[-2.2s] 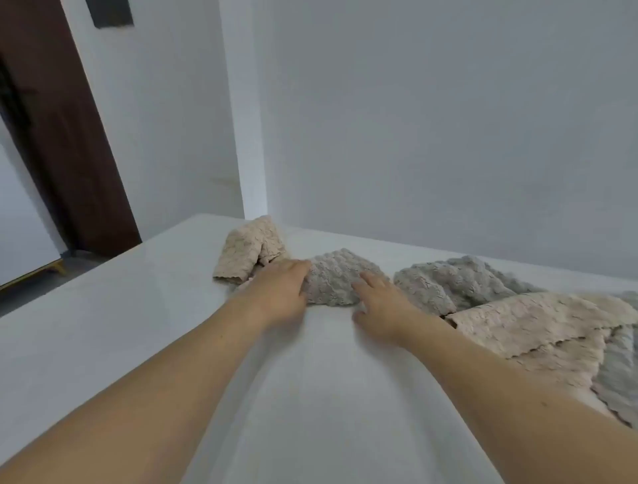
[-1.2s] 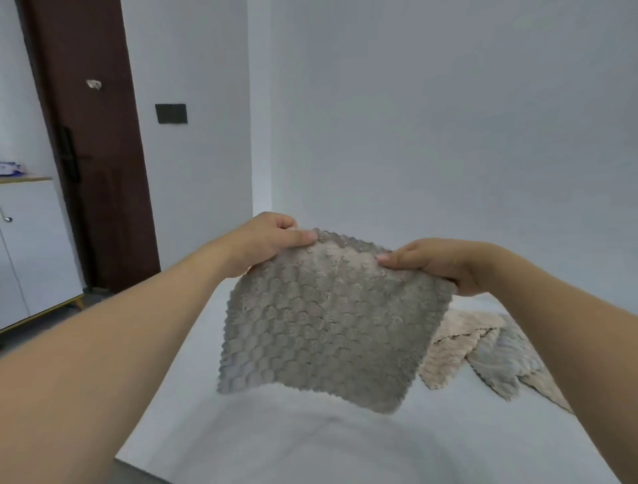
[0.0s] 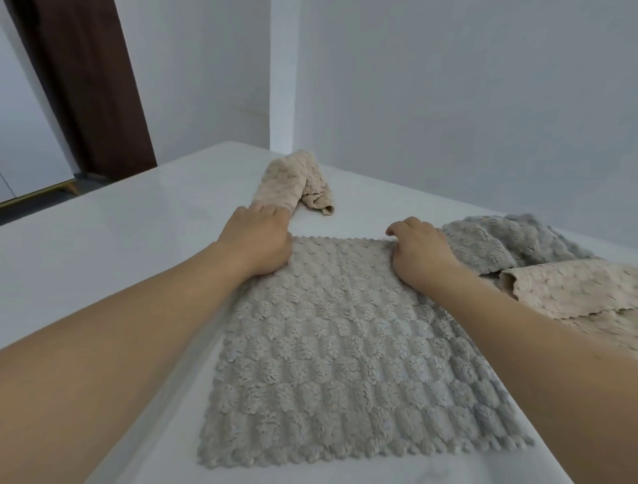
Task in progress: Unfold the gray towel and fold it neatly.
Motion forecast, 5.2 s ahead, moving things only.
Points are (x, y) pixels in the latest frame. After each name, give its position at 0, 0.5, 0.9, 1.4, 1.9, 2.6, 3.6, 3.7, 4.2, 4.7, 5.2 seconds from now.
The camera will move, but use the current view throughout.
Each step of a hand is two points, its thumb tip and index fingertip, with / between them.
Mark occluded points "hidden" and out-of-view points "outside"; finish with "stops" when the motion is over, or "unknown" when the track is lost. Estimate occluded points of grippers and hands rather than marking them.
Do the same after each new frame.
left hand: (288, 225)/(283, 222) (335, 259)/(324, 233) (335, 258)/(324, 231) (278, 257)/(266, 231) (304, 260)/(285, 227) (315, 296)/(304, 261) (352, 355)/(337, 304) (351, 356)/(336, 305) (261, 348)/(249, 300) (317, 260)/(304, 229) (326, 264)/(319, 236)
right hand: (395, 241)/(390, 229) (369, 259)/(367, 236) (367, 260)/(364, 236) (412, 265)/(413, 243) (385, 270)/(385, 236) (387, 303)/(386, 269) (395, 359)/(387, 312) (395, 359)/(388, 313) (446, 364)/(445, 319) (360, 272)/(360, 242) (350, 270)/(350, 243)

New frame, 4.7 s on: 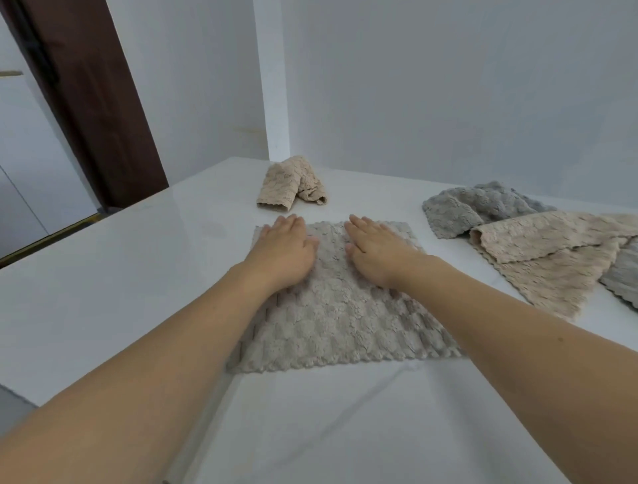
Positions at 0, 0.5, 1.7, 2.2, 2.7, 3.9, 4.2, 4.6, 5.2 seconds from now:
light gray textured towel: (339, 291) (339, 291) (339, 291) (339, 291) (339, 291) (350, 305) (351, 316) (339, 284) (343, 279)
left hand: (312, 234)/(300, 213) (321, 240)/(314, 220) (323, 265)/(315, 239) (277, 267)/(269, 243) (328, 297)/(320, 263) (280, 347)/(281, 360) (285, 334)/(273, 348) (281, 244)/(276, 256) (292, 234)/(283, 242)
right hand: (348, 240)/(347, 218) (342, 243)/(341, 223) (353, 265)/(352, 240) (404, 265)/(402, 242) (371, 295)/(366, 265) (443, 366)/(409, 341) (459, 326)/(457, 333) (402, 239)/(407, 245) (402, 241)/(400, 249)

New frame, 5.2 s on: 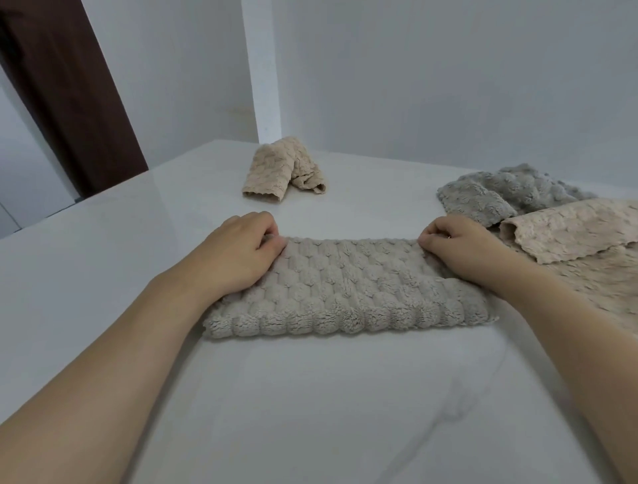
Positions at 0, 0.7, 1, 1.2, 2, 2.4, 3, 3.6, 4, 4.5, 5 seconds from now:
left hand: (285, 232)/(275, 240) (265, 229)/(264, 241) (256, 228)/(260, 238) (251, 228)/(253, 229) (340, 264)/(330, 232) (325, 265)/(316, 235) (285, 250)/(267, 215) (337, 266)/(324, 234) (267, 272)/(257, 243) (339, 269)/(324, 237) (278, 262)/(270, 237)
right hand: (420, 237)/(417, 247) (428, 231)/(416, 231) (434, 233)/(418, 234) (440, 232)/(424, 221) (364, 253)/(363, 229) (385, 253)/(386, 229) (411, 235)/(414, 208) (377, 263)/(371, 234) (442, 263)/(439, 236) (377, 266)/(376, 235) (405, 265)/(404, 236)

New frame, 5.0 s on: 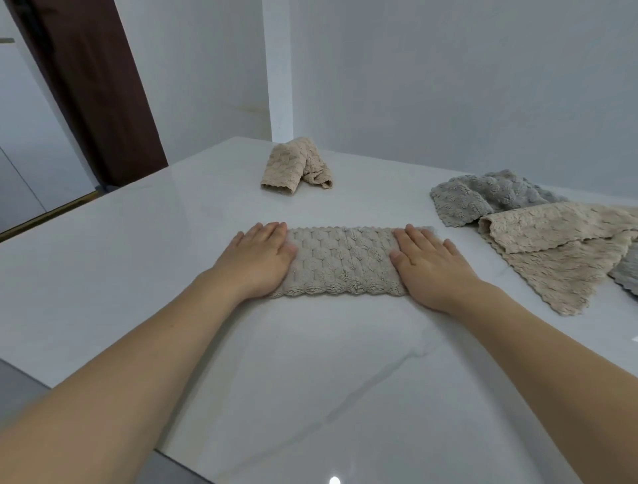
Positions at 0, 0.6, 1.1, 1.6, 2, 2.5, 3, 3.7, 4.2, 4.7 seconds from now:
light gray textured towel: (344, 259) (351, 274) (365, 284) (385, 276) (366, 270) (366, 269) (368, 268) (361, 286) (387, 254) (386, 252)
left hand: (291, 242)/(284, 222) (356, 353)/(292, 307) (317, 319)/(327, 330) (363, 230)/(364, 240) (340, 224)/(341, 232) (347, 221)/(343, 232) (353, 226)/(345, 237) (362, 230)/(355, 236) (367, 237)/(349, 248) (371, 229)/(358, 236)
right hand: (395, 249)/(396, 226) (381, 230)/(404, 202) (390, 239)/(382, 234) (435, 224)/(419, 219) (397, 233)/(391, 226) (402, 221)/(403, 230) (396, 233)/(405, 238) (369, 239)/(386, 243) (401, 224)/(418, 230) (408, 219)/(423, 229)

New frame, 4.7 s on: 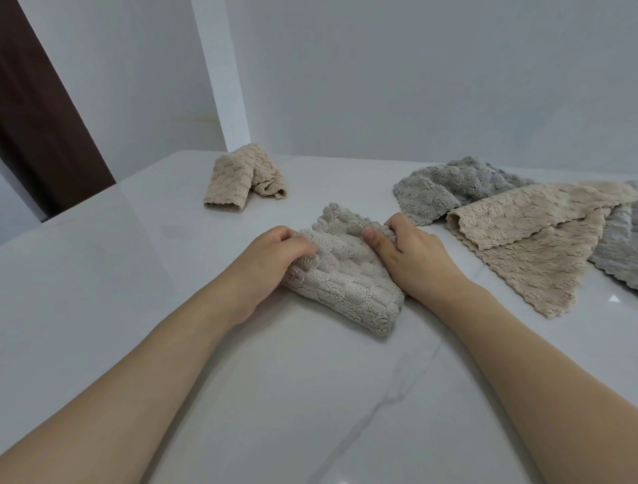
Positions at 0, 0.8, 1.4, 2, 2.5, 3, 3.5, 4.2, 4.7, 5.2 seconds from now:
light gray textured towel: (347, 269) (340, 272) (345, 255) (344, 251) (340, 255) (344, 266) (343, 266) (350, 262) (333, 255) (233, 246)
left hand: (323, 248)/(313, 254) (306, 251)/(290, 250) (390, 315)/(367, 297) (351, 297)/(354, 285) (347, 307)/(357, 288) (345, 282)/(357, 291) (358, 312)/(364, 293) (300, 227)/(302, 233) (292, 217)/(280, 239) (191, 223)/(196, 236)
right hand: (367, 227)/(387, 235) (371, 230)/(396, 244) (377, 228)/(391, 244) (376, 228)/(391, 242) (375, 231)/(390, 243) (376, 230)/(393, 241) (375, 228)/(392, 241) (372, 209)/(383, 225) (376, 213)/(369, 219) (279, 212)/(279, 212)

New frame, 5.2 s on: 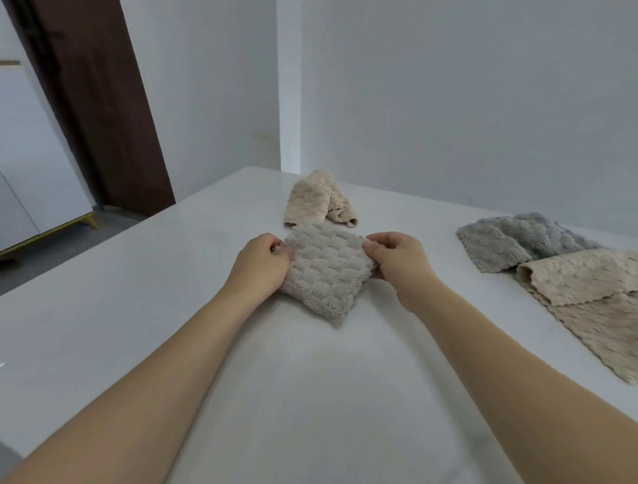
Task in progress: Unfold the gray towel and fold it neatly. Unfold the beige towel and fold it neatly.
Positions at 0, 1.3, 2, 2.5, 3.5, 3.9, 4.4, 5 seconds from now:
light gray textured towel: (325, 269) (198, 216) (170, 218) stops
beige textured towel: (319, 201) (319, 201) (319, 201) (323, 195) outside (559, 433) (380, 331) (394, 313)
left hand: (288, 243)/(288, 254) (196, 208)/(199, 214) (252, 191)/(248, 166) (303, 196)/(303, 208) (590, 279)/(632, 216) (403, 188)/(389, 215) (320, 236)/(312, 249) (361, 247)/(362, 246)
right hand: (366, 244)/(365, 244) (230, 206)/(234, 208) (328, 186)/(321, 177) (352, 207)/(350, 211) outside outside (458, 247)/(444, 244) (411, 242)/(406, 225)

